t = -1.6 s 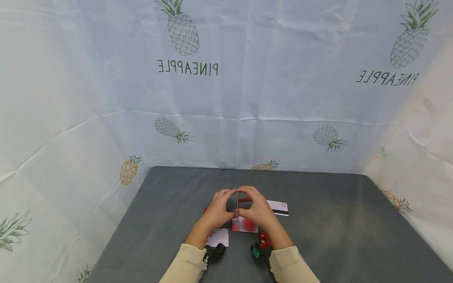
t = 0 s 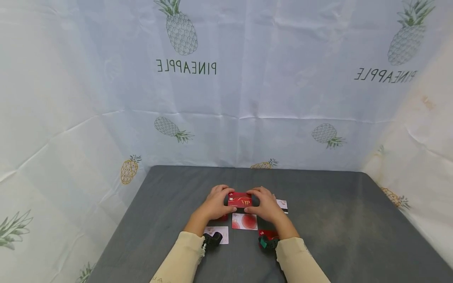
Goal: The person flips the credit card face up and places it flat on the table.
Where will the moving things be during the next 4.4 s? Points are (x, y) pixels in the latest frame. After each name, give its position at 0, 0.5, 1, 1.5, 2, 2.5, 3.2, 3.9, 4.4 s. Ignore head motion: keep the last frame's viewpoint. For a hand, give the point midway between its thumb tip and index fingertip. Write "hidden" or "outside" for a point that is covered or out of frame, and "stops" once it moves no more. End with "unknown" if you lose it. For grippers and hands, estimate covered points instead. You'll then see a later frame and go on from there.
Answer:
pale pink floral credit card: (281, 205) (281, 205) (281, 205) (281, 205) (276, 206) (277, 210) (275, 210) (272, 208) (271, 207)
left hand: (235, 202) (238, 203) (237, 205) (237, 205) (243, 205) (262, 218) (262, 217) (263, 215) (264, 213)
right hand: (245, 204) (248, 204) (248, 205) (259, 202) (282, 209) (282, 216) (281, 216) (277, 216) (265, 214)

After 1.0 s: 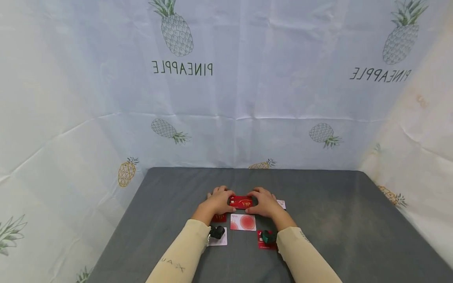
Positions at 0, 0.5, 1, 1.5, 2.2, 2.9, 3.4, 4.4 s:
pale pink floral credit card: (281, 204) (281, 204) (273, 206) (274, 210) (272, 211) (268, 209) (267, 209) (265, 205)
left hand: (236, 206) (235, 206) (241, 205) (260, 218) (260, 218) (261, 215) stops
right hand: (247, 205) (257, 203) (281, 209) (280, 216) (279, 216) (275, 216) (263, 215) (267, 209)

